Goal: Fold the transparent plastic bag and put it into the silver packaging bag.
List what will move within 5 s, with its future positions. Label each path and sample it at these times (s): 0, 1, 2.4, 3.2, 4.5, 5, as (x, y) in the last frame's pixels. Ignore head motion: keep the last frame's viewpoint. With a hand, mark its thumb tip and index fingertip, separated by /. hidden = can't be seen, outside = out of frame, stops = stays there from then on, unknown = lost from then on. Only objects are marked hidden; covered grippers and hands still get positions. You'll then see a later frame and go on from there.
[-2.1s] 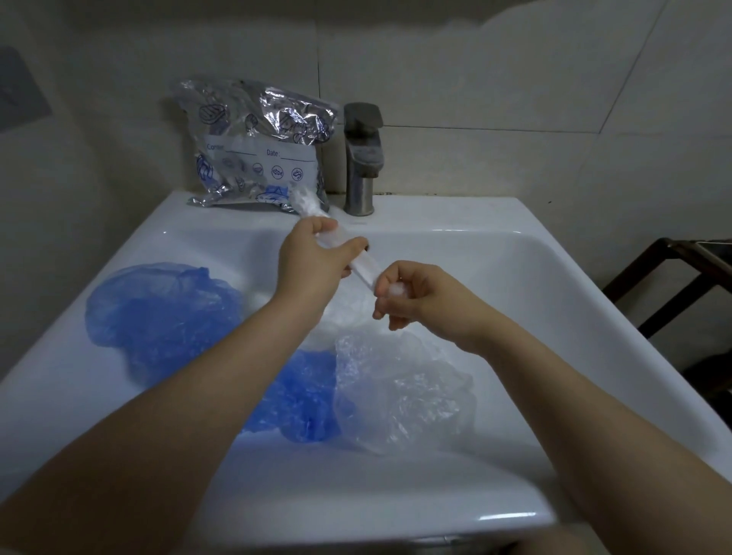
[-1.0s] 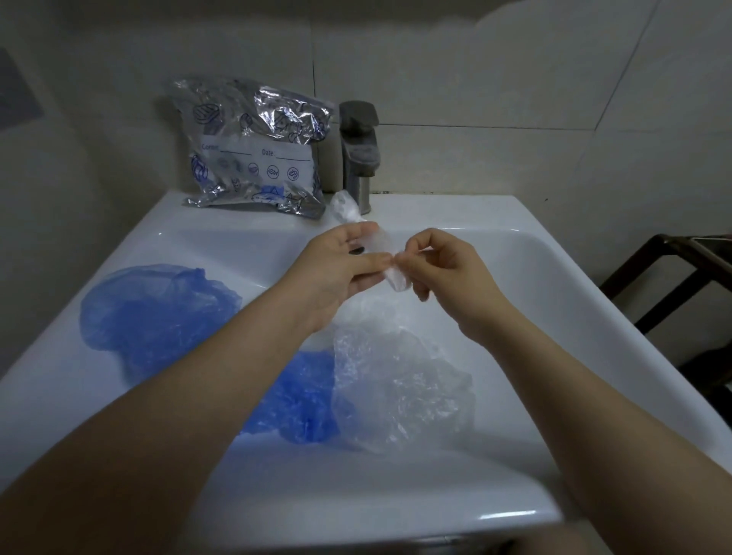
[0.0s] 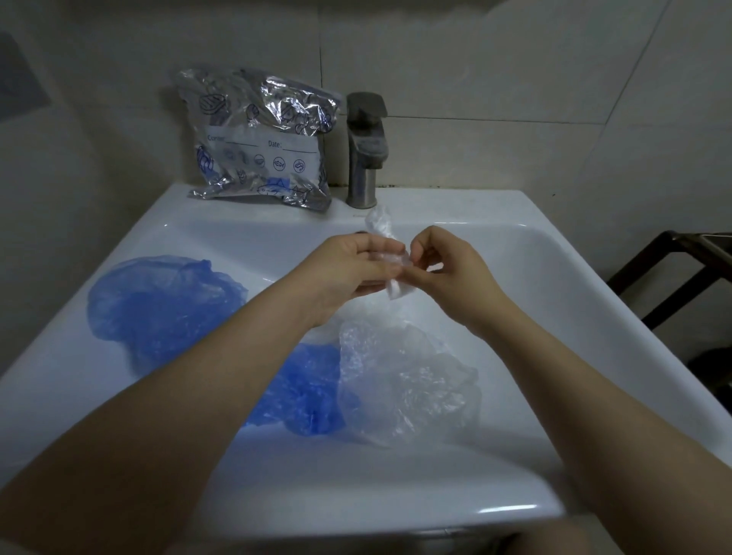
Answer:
transparent plastic bag: (391, 257) (399, 260) (354, 203) (278, 50) hidden hidden
transparent plastic bag: (407, 383) (407, 383) (407, 383) (407, 383) (419, 385) (400, 270)
left hand: (399, 268)/(406, 248) (390, 254)/(388, 241) (366, 220)/(353, 180) (256, 86)/(262, 85) (318, 131)/(335, 137) (374, 255)/(361, 270)
right hand: (393, 268)/(410, 263) (403, 252)/(415, 251) (358, 209)/(353, 213) (284, 47)/(284, 35) (365, 333)/(366, 330) (428, 206)/(428, 208)

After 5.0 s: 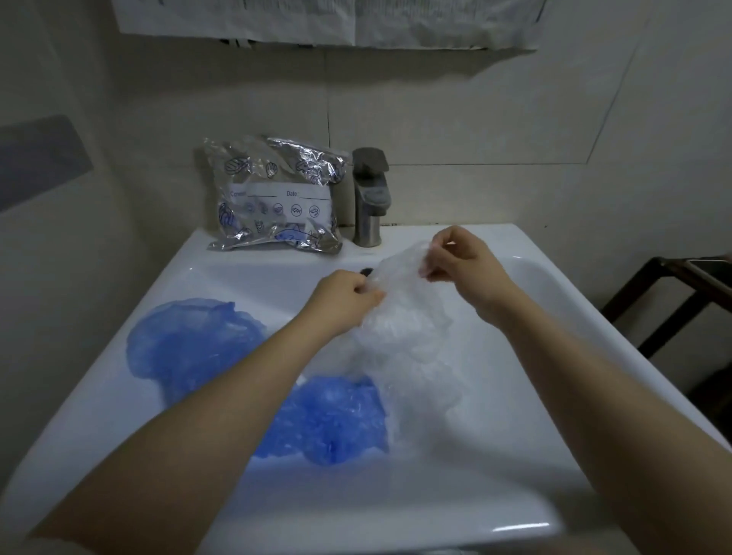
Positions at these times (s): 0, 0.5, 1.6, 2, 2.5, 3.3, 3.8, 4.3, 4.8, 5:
transparent plastic bag: (406, 303) (394, 289) (406, 322) (408, 315) (416, 314) (409, 297) (409, 280) (496, 220) (416, 263) (400, 247)
left hand: (381, 292)/(371, 306) (379, 272)/(374, 280) (377, 304)/(379, 300) (388, 307)/(384, 262) (385, 279)/(387, 292) (338, 263)/(337, 272) (350, 254)/(354, 230) (368, 257)/(389, 271) (387, 271)/(401, 273) (374, 259)/(384, 238)
right hand: (429, 247)/(429, 249) (413, 293)/(406, 297) (420, 269)/(431, 246) (445, 297)/(425, 291) (444, 280)/(443, 292) (471, 280)/(471, 297) (489, 230)/(449, 227) (435, 261)/(455, 199) (387, 303)/(384, 307) (430, 263)/(450, 255)

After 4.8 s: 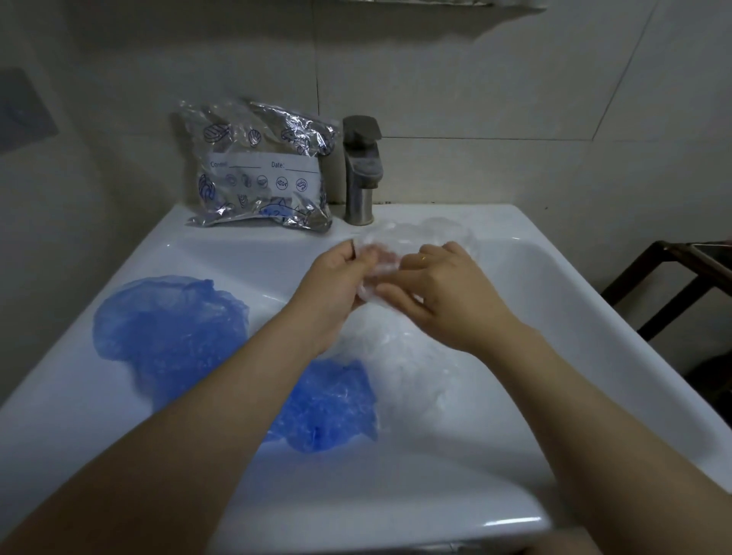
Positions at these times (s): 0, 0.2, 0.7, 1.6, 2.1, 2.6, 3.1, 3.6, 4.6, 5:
transparent plastic bag: (409, 243) (392, 225) (392, 239) (396, 233) (409, 239) (423, 337) (407, 317) (403, 312) (399, 298) (402, 299)
left hand: (377, 247)/(391, 249) (363, 233)/(373, 210) (394, 274)/(396, 280) (377, 276)/(380, 270) (381, 264)/(393, 255) (357, 294)/(374, 315) (361, 283)/(365, 269) (365, 269)/(370, 264) (367, 287)/(376, 264) (364, 281)/(369, 257)
right hand: (376, 281)/(373, 286) (423, 239)/(446, 231) (415, 264)/(395, 264) (426, 259)/(421, 257) (451, 253)/(447, 232) (442, 261)/(431, 305) (436, 278)/(426, 271) (433, 273)/(432, 283) (435, 281)/(436, 277) (437, 276)/(432, 286)

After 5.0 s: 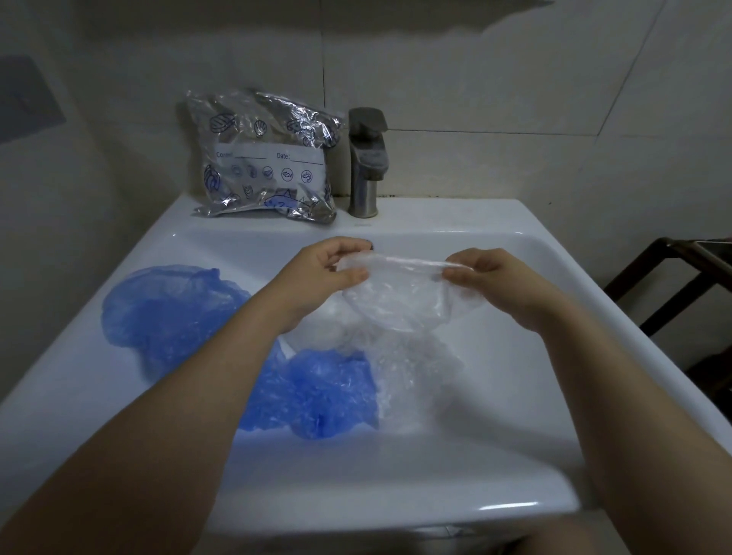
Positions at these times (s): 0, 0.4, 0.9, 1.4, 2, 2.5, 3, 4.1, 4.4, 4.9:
transparent plastic bag: (406, 291) (405, 268) (406, 271) (405, 290) (395, 293) (395, 288) (402, 283) (407, 291) (407, 281) (377, 242)
left hand: (368, 272)/(374, 248) (355, 252)/(380, 230) (374, 274)/(378, 251) (376, 273)/(381, 255) (386, 264)/(357, 284) (376, 282)/(372, 272) (375, 276)/(387, 261) (383, 286)/(396, 281) (377, 270)/(393, 266) (363, 228)/(390, 264)
right hand: (441, 269)/(436, 278) (462, 248)/(457, 238) (444, 266)/(445, 263) (433, 282)/(439, 293) (455, 279)/(435, 281) (421, 284)/(433, 278) (451, 266)/(440, 260) (428, 290)/(431, 304) (442, 280)/(440, 295) (404, 268)/(402, 282)

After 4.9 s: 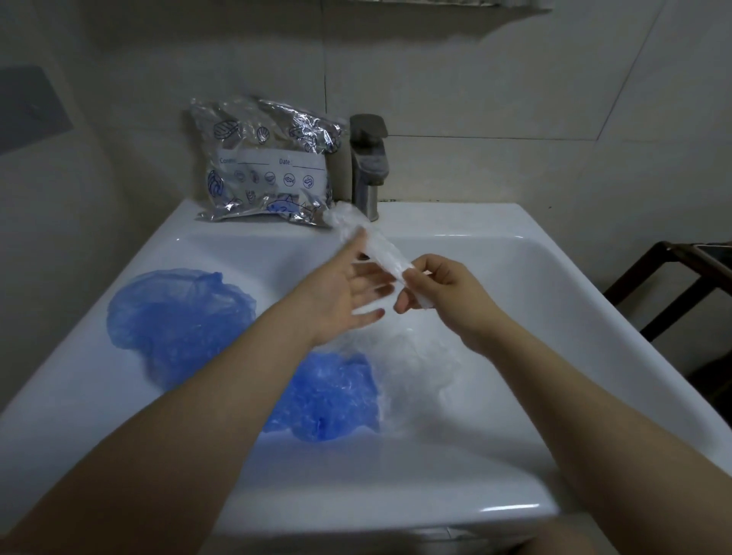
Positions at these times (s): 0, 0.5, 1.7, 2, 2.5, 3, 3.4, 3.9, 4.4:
transparent plastic bag: (377, 246) (374, 254) (368, 244) (375, 245) (397, 262) (409, 297) (396, 288) (404, 281) (384, 288)
left hand: (363, 232)/(390, 268) (377, 255)/(382, 263) (383, 261)/(390, 258) (386, 257)/(395, 257) (400, 273)/(409, 276) (403, 310)/(400, 312) (389, 291)/(397, 283) (404, 286)/(401, 286) (393, 281)/(381, 285)
right hand: (404, 272)/(402, 286) (395, 292)/(397, 290) (393, 304)/(391, 254) (391, 283)/(388, 275) (399, 275)/(410, 285) (406, 287)/(404, 280) (382, 306)/(381, 278) (400, 288)/(399, 281) (396, 279)/(395, 274)

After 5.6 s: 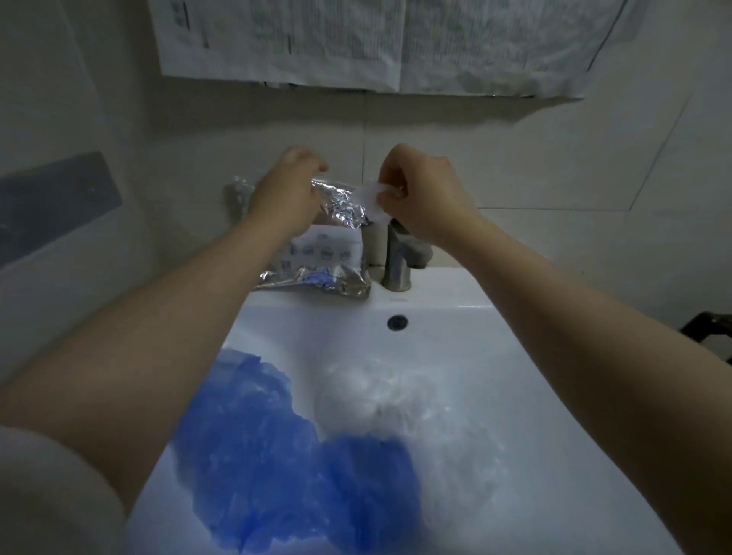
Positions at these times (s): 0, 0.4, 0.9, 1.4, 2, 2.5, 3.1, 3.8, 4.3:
transparent plastic bag: (373, 200) (355, 139) hidden hidden hidden hidden hidden hidden hidden
transparent plastic bag: (457, 469) (457, 469) (457, 469) (457, 469) (457, 469) (438, 364) (454, 360) (432, 370) (435, 392)
left hand: (311, 185)/(322, 167) (307, 190)/(310, 180) (309, 209)/(312, 204) (316, 197)/(316, 195) (371, 255)/(351, 193) (465, 328)/(438, 299) (402, 321)/(413, 343) (398, 367)/(406, 358) (395, 386)/(418, 382)
right hand: (392, 186)/(382, 177) (362, 135)/(357, 128) (334, 214)/(332, 228) (336, 195)/(324, 190) (443, 444)/(448, 388) (444, 322)/(444, 319) (469, 334)/(456, 332) (468, 348)/(444, 313) (453, 373)/(456, 374)

